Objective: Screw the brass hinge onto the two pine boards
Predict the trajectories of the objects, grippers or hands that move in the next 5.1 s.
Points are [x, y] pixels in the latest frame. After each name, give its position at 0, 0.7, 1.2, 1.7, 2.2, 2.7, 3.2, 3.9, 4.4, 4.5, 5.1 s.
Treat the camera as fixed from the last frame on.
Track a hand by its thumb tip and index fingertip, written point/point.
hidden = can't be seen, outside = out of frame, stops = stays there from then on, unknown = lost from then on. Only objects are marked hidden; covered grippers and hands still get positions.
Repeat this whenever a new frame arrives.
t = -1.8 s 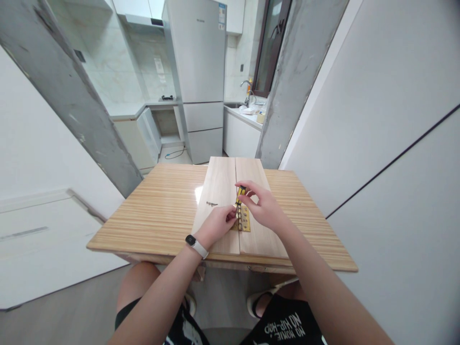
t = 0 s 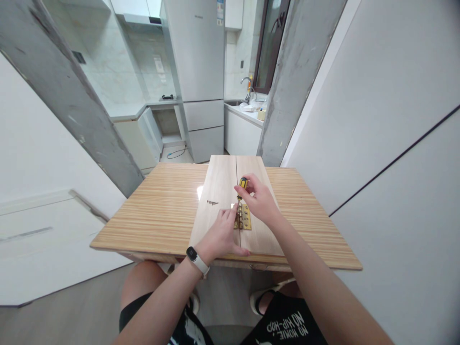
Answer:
left hand: [249, 256]/[241, 203] [246, 250]/[238, 201] [248, 244]/[239, 197] [239, 204]/[239, 195] [238, 194]/[239, 197] [240, 196]/[241, 195] [241, 190]/[240, 190] [238, 194]/[244, 190] [243, 196]/[241, 190] [243, 195]/[240, 190] [238, 195]/[242, 192]
right hand: [237, 187]/[240, 183] [237, 187]/[240, 183] [237, 182]/[240, 179] [234, 182]/[240, 180] [231, 184]/[237, 180] [241, 181]/[230, 179] [235, 181]/[234, 181] [240, 181]/[233, 183] [231, 181]/[242, 183] [229, 180]/[242, 182] [238, 186]/[231, 182]

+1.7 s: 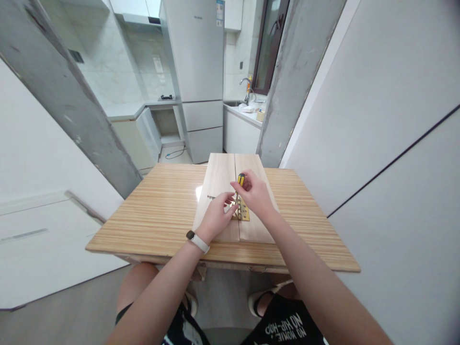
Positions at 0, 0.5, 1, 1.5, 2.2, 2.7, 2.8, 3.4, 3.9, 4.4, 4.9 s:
left hand: [237, 206]/[238, 197] [237, 196]/[237, 198] [238, 197]/[239, 196] [240, 192]/[239, 191] [237, 195]/[242, 191] [242, 197]/[240, 192] [241, 197]/[239, 192] [237, 196]/[241, 194] [239, 199]/[242, 193] [241, 197]/[241, 194] [236, 198]/[242, 192]
right hand: [233, 183]/[239, 182] [229, 185]/[236, 181] [239, 183]/[229, 180] [233, 182]/[233, 182] [238, 183]/[231, 184] [229, 183]/[241, 185] [228, 182]/[241, 184] [236, 187]/[230, 184] [235, 184]/[239, 187] [231, 183]/[243, 186] [238, 185]/[230, 185]

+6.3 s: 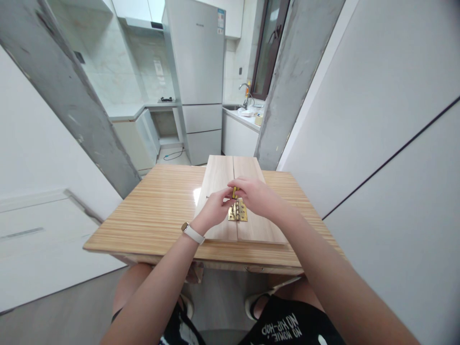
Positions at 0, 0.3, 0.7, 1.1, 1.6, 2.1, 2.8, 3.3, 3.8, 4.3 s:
right hand: [237, 192]/[230, 193] [234, 191]/[234, 191] [229, 189]/[239, 189] [238, 191]/[228, 187] [231, 189]/[239, 191] [229, 188]/[239, 191] [238, 189]/[232, 189] [236, 189]/[236, 190] [230, 186]/[238, 190] [229, 188]/[235, 186]

